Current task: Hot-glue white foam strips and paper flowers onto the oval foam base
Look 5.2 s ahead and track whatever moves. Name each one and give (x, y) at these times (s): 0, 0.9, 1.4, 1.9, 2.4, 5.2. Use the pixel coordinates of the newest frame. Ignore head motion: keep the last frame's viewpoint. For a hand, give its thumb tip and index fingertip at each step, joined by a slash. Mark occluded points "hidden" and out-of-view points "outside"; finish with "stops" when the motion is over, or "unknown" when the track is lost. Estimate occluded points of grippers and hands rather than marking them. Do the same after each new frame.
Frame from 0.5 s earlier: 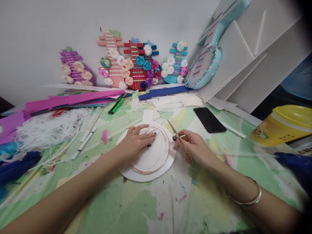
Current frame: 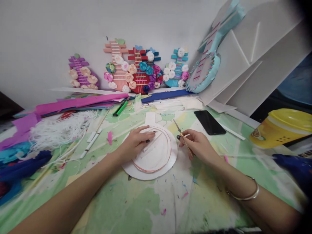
gold scissors: (184, 138) (179, 142) (179, 142) (178, 141) (179, 142) (174, 142)
left hand: (147, 140)/(157, 136) (67, 162)/(77, 154) (63, 148)/(64, 149) (44, 137)/(50, 141) (72, 148)/(69, 150) (16, 101)/(13, 98)
right hand: (180, 137)/(179, 139) (180, 143)/(181, 140) stops

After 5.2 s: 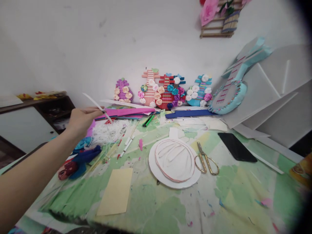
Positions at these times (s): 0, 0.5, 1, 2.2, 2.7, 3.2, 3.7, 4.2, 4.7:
blue hot glue gun: hidden hidden outside (219, 159) (222, 159) (225, 156) (228, 155) (225, 161) (222, 161)
thin white foam strip: (98, 106) (142, 127) hidden (180, 159) (181, 162) stops
left hand: (103, 112)/(102, 110) (144, 129)/(145, 127) (183, 155)/(186, 158) (184, 152)/(182, 153) (185, 156)/(184, 157) stops

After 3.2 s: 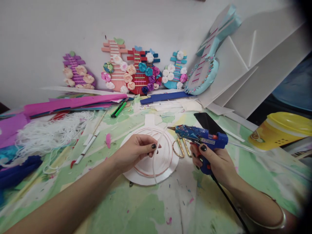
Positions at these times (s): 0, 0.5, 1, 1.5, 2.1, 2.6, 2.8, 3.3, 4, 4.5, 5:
blue hot glue gun: (203, 138) (205, 137) (202, 144) (200, 144) (198, 149) (195, 153) (193, 156) (191, 159) (205, 148) (230, 132) (233, 133)
thin white foam strip: (154, 157) (155, 157) (156, 156) (155, 157) (155, 157) (154, 152) (153, 148) (150, 144) (145, 130) hidden hidden
left hand: (158, 147)/(158, 148) (159, 146)/(159, 147) (159, 147)/(160, 147) (159, 146)/(159, 147) (158, 145)/(158, 146) (156, 142)/(157, 143) (155, 140)/(156, 141) (151, 135)/(152, 136) (147, 131)/(147, 131) (159, 154)/(163, 157) (157, 154)/(161, 156)
right hand: (199, 145)/(196, 152) (201, 142)/(199, 150) (198, 150)/(199, 164) (194, 152)/(199, 167) (192, 158)/(191, 164) (189, 165)/(192, 172) (188, 168)/(189, 173) (186, 170)/(189, 174) (198, 157)/(196, 162) (224, 138)/(216, 138) (225, 141)/(218, 148)

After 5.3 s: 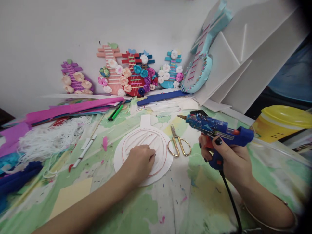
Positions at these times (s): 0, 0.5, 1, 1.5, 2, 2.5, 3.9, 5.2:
blue hot glue gun: (219, 130) (217, 130) (215, 130) (214, 130) (213, 131) (209, 131) (172, 144) (180, 138)
thin white foam strip: hidden hidden hidden (157, 147) (153, 148) (150, 149) (151, 155) (152, 154)
left hand: (151, 155)/(151, 165) (152, 155)/(153, 161) (152, 155)/(154, 161) (149, 155)/(156, 158) (147, 158)/(158, 155) (148, 147)/(155, 145) (149, 146)/(154, 148) (151, 147)/(155, 151)
right hand: (212, 139)/(209, 152) (211, 139)/(206, 149) (209, 140)/(207, 153) (208, 140)/(203, 150) (208, 140)/(201, 145) (203, 140)/(198, 147) (168, 149)/(177, 159) (175, 143)/(185, 154)

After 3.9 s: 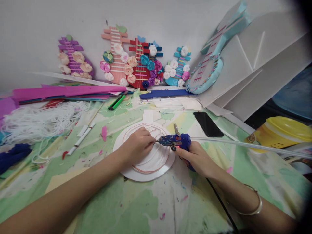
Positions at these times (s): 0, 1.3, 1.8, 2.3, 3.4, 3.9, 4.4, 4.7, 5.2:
blue hot glue gun: (178, 142) (185, 137) (184, 137) (183, 137) (184, 137) (185, 137) (185, 137) (185, 137) (182, 138)
thin white foam strip: (154, 150) (155, 150) (156, 147) (160, 142) (159, 145) (155, 151) stops
left hand: (153, 141)/(157, 144) (154, 143)/(158, 147) (152, 144)/(157, 146) (157, 148)/(158, 147) (160, 150)/(163, 137) (154, 141)/(159, 138) (151, 140)/(160, 137) (154, 140)/(160, 138) (154, 142)/(159, 140)
right hand: (174, 146)/(181, 157) (181, 141)/(189, 154) (179, 141)/(187, 154) (179, 141)/(186, 154) (180, 141)/(187, 154) (180, 141)/(187, 154) (181, 141)/(187, 154) (181, 142)/(187, 154) (177, 142)/(183, 154)

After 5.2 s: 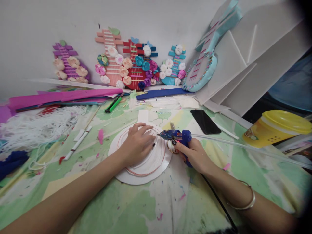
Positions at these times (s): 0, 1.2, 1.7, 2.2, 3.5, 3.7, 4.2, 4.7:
left hand: (151, 143)/(156, 140) (152, 142)/(155, 142) (149, 137)/(153, 137) (150, 139)/(151, 138) (145, 138)/(146, 137) (144, 141)/(146, 143) (147, 149)/(150, 151) (147, 145)/(148, 150)

